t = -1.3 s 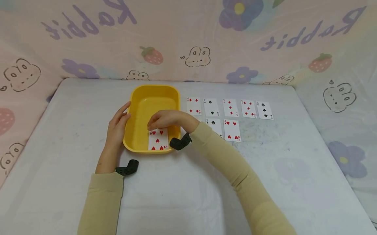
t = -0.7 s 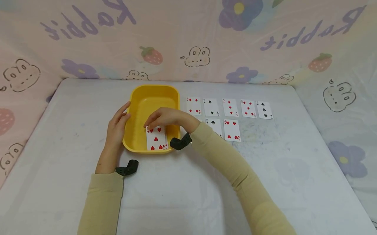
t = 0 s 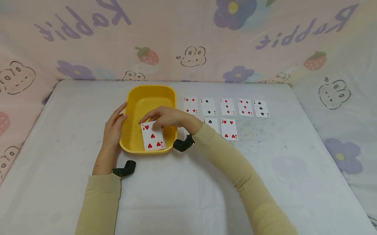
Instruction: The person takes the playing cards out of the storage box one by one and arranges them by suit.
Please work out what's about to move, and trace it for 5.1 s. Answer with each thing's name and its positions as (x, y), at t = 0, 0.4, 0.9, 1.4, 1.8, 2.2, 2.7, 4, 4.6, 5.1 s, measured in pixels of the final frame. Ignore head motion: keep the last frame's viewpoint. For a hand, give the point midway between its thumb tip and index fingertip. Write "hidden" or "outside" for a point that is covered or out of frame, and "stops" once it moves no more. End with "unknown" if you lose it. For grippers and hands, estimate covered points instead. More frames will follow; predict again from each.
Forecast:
five of hearts card: (153, 136) (160, 126) (182, 119) (210, 119) (224, 122) (238, 123) (249, 127) stops
right hand: (148, 127) (153, 116) (175, 107) (203, 108) (217, 111) (232, 113) (245, 117) (240, 111) (209, 105) (182, 102)

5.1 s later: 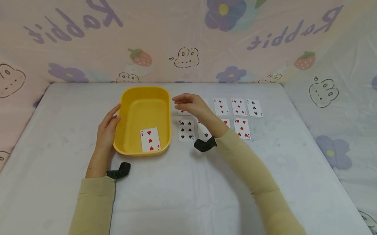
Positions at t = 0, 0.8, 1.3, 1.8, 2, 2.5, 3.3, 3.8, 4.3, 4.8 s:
three of hearts card: (150, 140) (150, 140) (150, 140) (150, 140) (151, 140) (146, 147) (144, 150) (143, 153) (144, 148) (152, 136)
right hand: (176, 103) (140, 109) (132, 125) (137, 129) (139, 129) (141, 131) (137, 151) (136, 153) (136, 137) (145, 123)

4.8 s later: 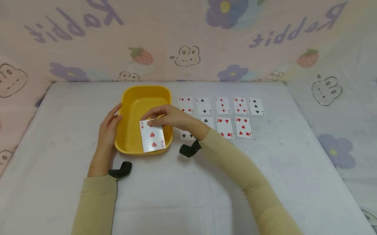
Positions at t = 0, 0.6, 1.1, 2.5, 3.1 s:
three of hearts card: (153, 135) (190, 123) (215, 121) (261, 127) (261, 129)
right hand: (145, 122) (186, 110) (211, 108) (261, 115) (261, 121)

